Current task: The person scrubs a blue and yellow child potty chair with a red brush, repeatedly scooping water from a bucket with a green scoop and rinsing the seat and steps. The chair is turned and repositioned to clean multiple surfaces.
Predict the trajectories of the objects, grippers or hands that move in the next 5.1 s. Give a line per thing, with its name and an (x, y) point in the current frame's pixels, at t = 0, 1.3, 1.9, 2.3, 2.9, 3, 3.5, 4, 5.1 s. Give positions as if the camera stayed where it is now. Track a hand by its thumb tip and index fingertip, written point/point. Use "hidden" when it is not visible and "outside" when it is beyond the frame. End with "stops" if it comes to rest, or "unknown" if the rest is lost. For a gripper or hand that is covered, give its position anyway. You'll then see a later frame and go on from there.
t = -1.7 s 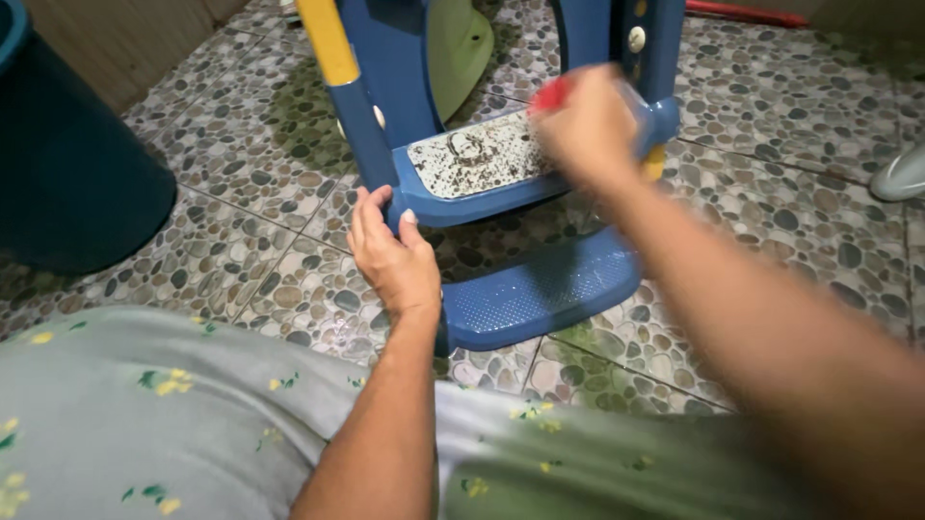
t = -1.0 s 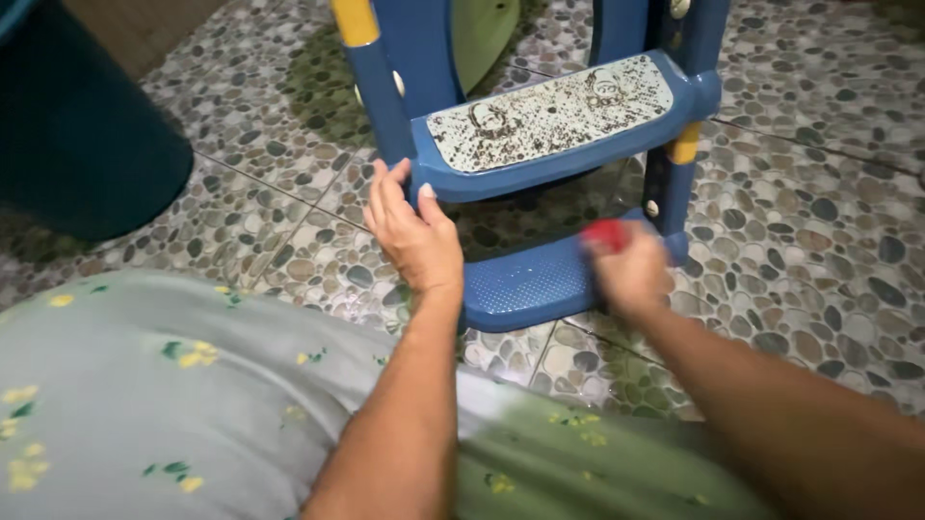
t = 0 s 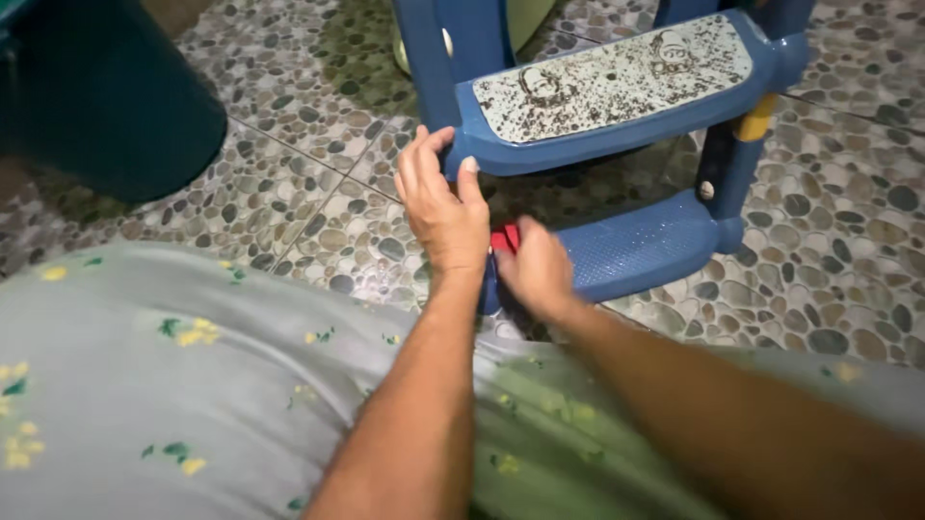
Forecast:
red scrub brush: (506, 241) (510, 218) (496, 255) (484, 231) (505, 200) (502, 180) (463, 119) (438, 138) (608, 100)
blue and yellow potty chair with steps: (600, 104) (620, 86) (592, 82) (599, 83) (616, 87) (615, 89) (600, 80) (600, 80) (606, 67)
left hand: (474, 164)/(449, 136) (480, 157)/(455, 121) (466, 159)/(441, 121) (458, 139)/(451, 119) (466, 140)/(456, 126) (468, 140)/(453, 130) (370, 131)/(366, 122) (375, 113)/(384, 93) (459, 115)/(427, 104)
right hand: (504, 249)/(520, 234) (503, 172)/(493, 179) (486, 238)/(507, 222) (471, 273)/(465, 267) (478, 252)/(476, 246) (476, 228)/(471, 218) (443, 153)/(454, 126) (429, 147)/(448, 115) (597, 107)/(624, 96)

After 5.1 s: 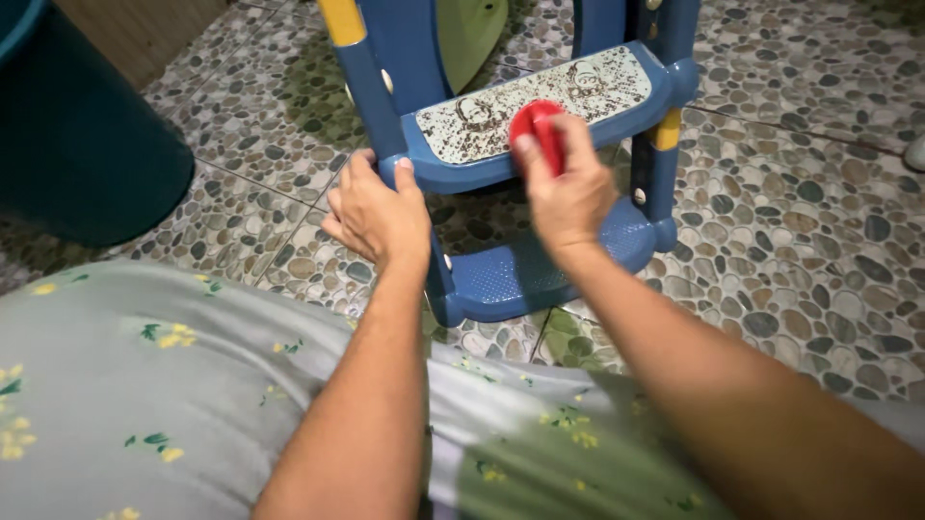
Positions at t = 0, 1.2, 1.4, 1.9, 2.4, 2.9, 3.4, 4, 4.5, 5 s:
red scrub brush: (538, 137) (664, 178) (664, 191) (665, 162) (634, 234) (696, 179) (739, 178) (755, 242) (815, 168) (795, 253)
blue and yellow potty chair with steps: (523, 116) (528, 112) (533, 107) (533, 109) (537, 110) (530, 102) (559, 104) (521, 113) stops
right hand: (529, 144)/(552, 132) (707, 132)/(718, 143) (699, 153)/(705, 161) (686, 135)/(692, 142) (665, 196)/(673, 209) (699, 155)/(714, 153) (732, 164)/(742, 154) (780, 230)/(754, 227) (770, 216)/(767, 218) (794, 229)/(807, 231)

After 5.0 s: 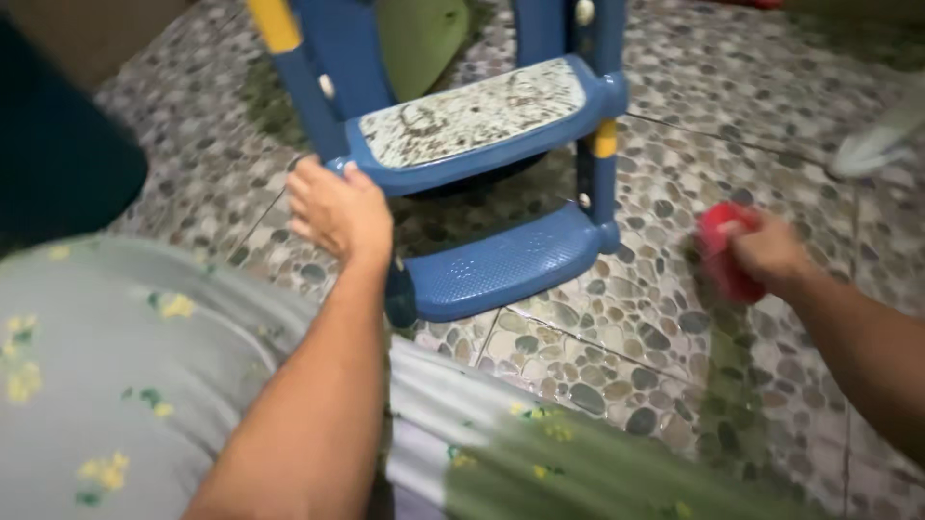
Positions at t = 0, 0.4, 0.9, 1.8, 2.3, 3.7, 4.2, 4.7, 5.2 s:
red scrub brush: (730, 251) (740, 293) (521, 328) (691, 236) (639, 252) (573, 210) (591, 259) (517, 248) (626, 369)
blue and yellow potty chair with steps: (462, 121) (447, 125) (463, 126) (458, 129) (458, 129) (461, 133) (462, 132) (469, 136) (447, 139)
right hand: (728, 230)/(739, 231) (705, 287)/(724, 282) (532, 334)/(532, 315) (709, 218)/(678, 211) (642, 220)/(648, 228) (560, 197)/(567, 198) (590, 251)/(613, 235) (522, 255)/(541, 237) (613, 361)/(627, 380)

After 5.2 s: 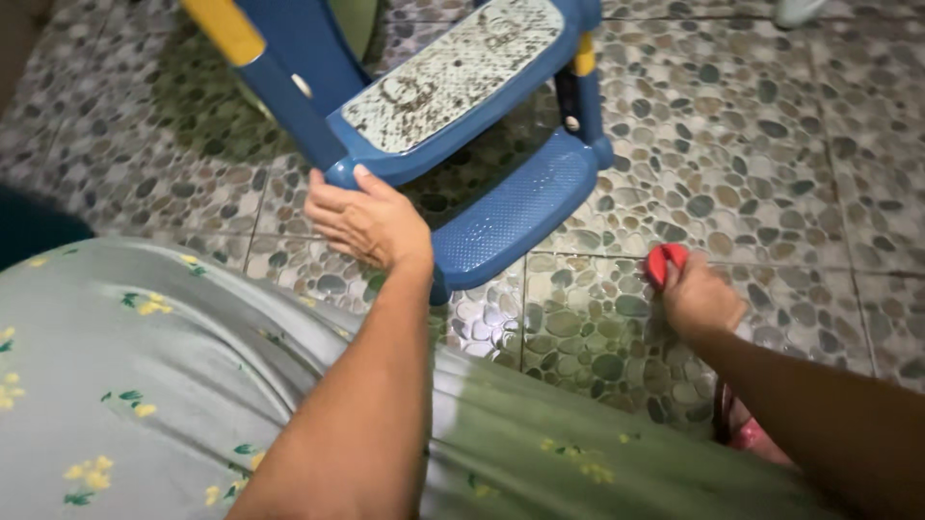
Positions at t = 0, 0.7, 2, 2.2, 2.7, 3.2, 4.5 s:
red scrub brush: (666, 269) (593, 217) (716, 172) (778, 123) (684, 38) (669, 69) (718, 85)
left hand: (362, 169)/(313, 174) (364, 167)/(324, 175) (347, 162)/(305, 170) (345, 159)/(305, 169) (337, 147)/(288, 161) (321, 152)/(275, 161) (314, 163)/(282, 199)
right hand: (653, 265)/(668, 279) (594, 196)/(604, 199) (715, 147)/(728, 143) (781, 96)/(797, 96) (694, 19)/outside (666, 48)/(672, 39) (718, 98)/(741, 93)

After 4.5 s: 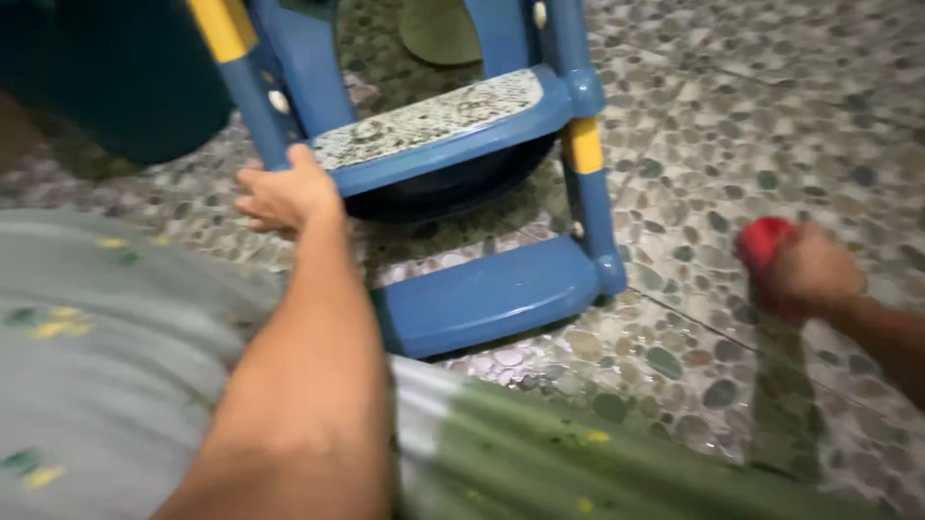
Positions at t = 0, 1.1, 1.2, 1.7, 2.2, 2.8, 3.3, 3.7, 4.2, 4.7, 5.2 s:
red scrub brush: (770, 260) (803, 204) (698, 272) (620, 254) (670, 209) (618, 243) (595, 242) (568, 216) (587, 234) (613, 238) (575, 212)
blue and yellow potty chair with steps: (426, 137) (429, 135) (428, 136) (411, 141) (446, 125) (463, 130) (482, 133) (465, 138) (474, 154) (480, 150) (458, 126)
left hand: (288, 152)/(247, 169) (309, 150)/(285, 169) (305, 146)/(278, 160) (294, 153)/(261, 167) (337, 132)/(296, 157) (352, 133)/(290, 142) (343, 117)/(289, 106) (342, 99)/(279, 87) (349, 104)/(286, 92) (351, 103)/(301, 111) (333, 100)/(281, 110)
right hand: (761, 274)/(793, 281) (775, 222)/(793, 228) (697, 265)/(724, 257) (625, 249)/(641, 255) (674, 193)/(693, 203) (605, 236)/(625, 237) (595, 233)/(612, 239) (558, 224)/(569, 223) (582, 241)/(594, 225) (590, 251)/(591, 240) (546, 234)/(540, 222)

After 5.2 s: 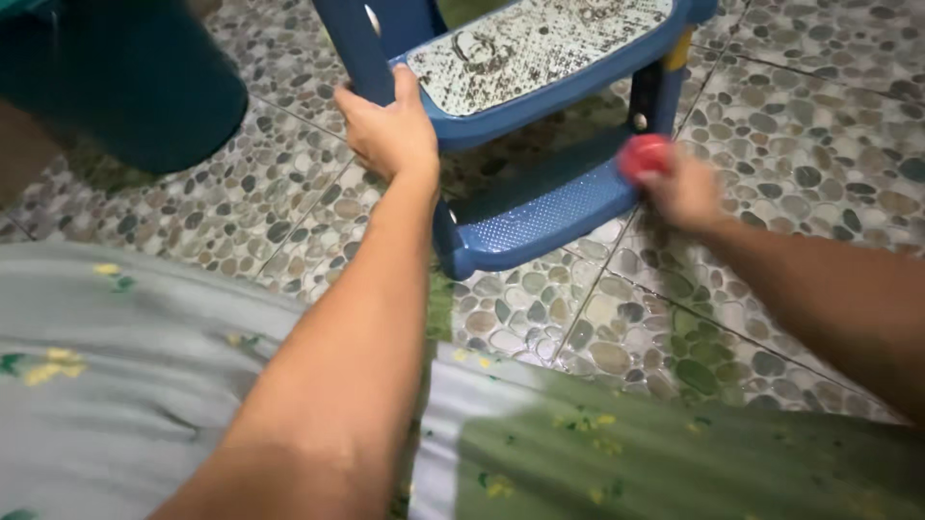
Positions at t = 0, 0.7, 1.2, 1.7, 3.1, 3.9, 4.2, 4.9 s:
red scrub brush: (646, 160) (508, 175) (680, 155) (588, 173) (674, 86) (608, 269) (497, 235) (593, 196)
blue and yellow potty chair with steps: (532, 79) (536, 74) (526, 80) (541, 66) (525, 50) (724, 87) (724, 140) (708, 115)
left hand: (404, 63)/(346, 81) (407, 59)/(365, 89) (404, 65)/(366, 95) (434, 63)/(401, 108) (390, 23)/outside (595, 107)/(616, 49) (646, 192)/(659, 146) (503, 149)/(494, 122)
right hand: (617, 187)/(607, 176) (536, 189)/(545, 184) (681, 160)/(701, 150) (582, 161)/(600, 160) (703, 55)/(682, 55) (626, 244)/(610, 249) (512, 211)/(512, 205) (609, 156)/(600, 160)

